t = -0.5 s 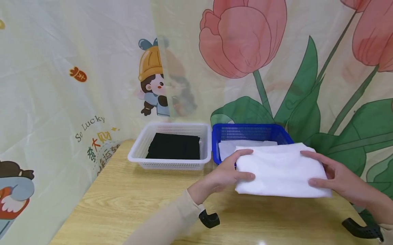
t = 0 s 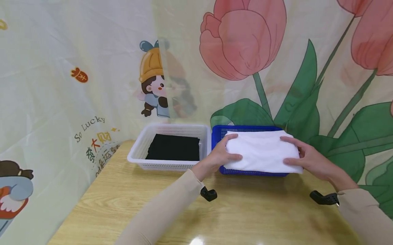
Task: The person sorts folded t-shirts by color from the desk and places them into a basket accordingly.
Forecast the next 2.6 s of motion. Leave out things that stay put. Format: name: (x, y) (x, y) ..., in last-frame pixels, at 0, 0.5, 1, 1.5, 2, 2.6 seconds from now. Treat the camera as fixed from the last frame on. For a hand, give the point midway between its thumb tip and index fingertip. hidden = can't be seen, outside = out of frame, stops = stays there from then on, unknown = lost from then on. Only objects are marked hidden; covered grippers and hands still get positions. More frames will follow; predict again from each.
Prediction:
folded white t-shirt: (261, 152) (254, 146) (254, 146) (251, 146) stops
left hand: (239, 146) (234, 140) (234, 142) (232, 143) (232, 145) (232, 147)
right hand: (282, 149) (272, 143) (268, 143) (265, 145) stops

